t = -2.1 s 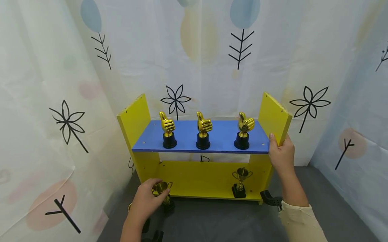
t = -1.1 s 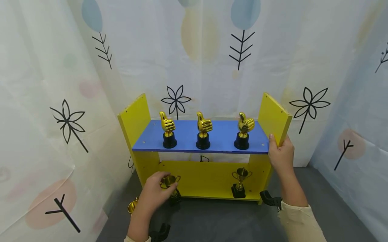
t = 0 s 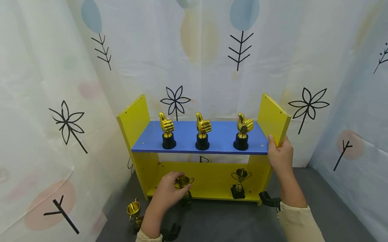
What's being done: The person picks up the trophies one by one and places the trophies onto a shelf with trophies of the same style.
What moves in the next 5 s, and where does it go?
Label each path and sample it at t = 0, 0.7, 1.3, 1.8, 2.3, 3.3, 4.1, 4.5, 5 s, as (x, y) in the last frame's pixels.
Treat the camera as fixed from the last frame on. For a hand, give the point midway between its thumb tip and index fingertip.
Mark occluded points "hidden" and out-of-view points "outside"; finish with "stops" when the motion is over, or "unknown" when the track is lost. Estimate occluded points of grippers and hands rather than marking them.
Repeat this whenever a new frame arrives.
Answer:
gold cup trophy with black base: (184, 188) (188, 187) (189, 186) (189, 186) (189, 186) (198, 185) (202, 183) stops
left hand: (188, 182) (191, 182) (192, 182) (192, 180) (192, 180) (202, 178) (206, 175) stops

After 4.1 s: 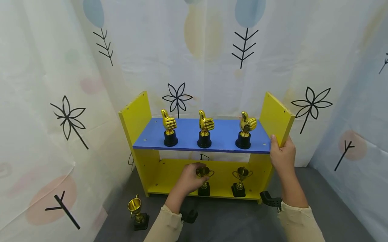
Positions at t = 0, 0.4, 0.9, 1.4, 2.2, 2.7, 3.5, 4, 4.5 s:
left hand: (208, 173) (208, 172) (209, 172) (209, 173) (208, 172) (208, 170) (205, 167) (201, 170) (196, 172)

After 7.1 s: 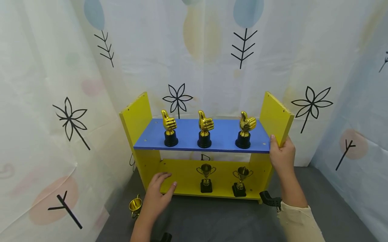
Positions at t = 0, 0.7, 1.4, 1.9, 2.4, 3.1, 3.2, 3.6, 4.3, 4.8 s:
left hand: (173, 180) (169, 181) (165, 184) (161, 187) (155, 188) (149, 191) (148, 192) (146, 194) (145, 197) (144, 197)

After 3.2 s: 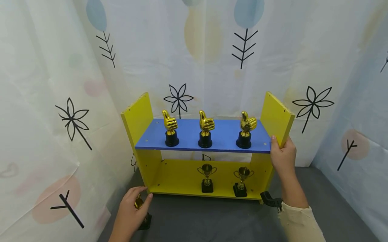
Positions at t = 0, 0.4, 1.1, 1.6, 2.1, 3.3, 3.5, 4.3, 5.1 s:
gold cup trophy with black base: (140, 210) (140, 210) (140, 210) (140, 210) (140, 211) (140, 211) (140, 211) (143, 210) (148, 207)
left hand: (149, 192) (147, 193) (146, 196) (145, 197) (144, 199) (140, 202) (140, 202) (143, 201) (148, 198)

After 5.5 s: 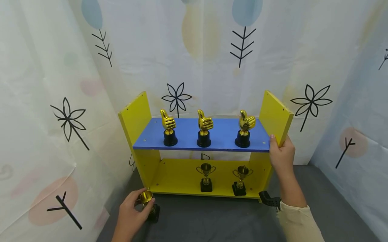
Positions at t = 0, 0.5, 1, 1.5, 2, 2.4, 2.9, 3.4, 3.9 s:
gold cup trophy with black base: (149, 204) (151, 200) (153, 197) (156, 194) (158, 190) (161, 188) (163, 186) stops
left hand: (150, 195) (152, 191) (154, 188) (156, 186) (158, 183) (161, 181) (164, 179) stops

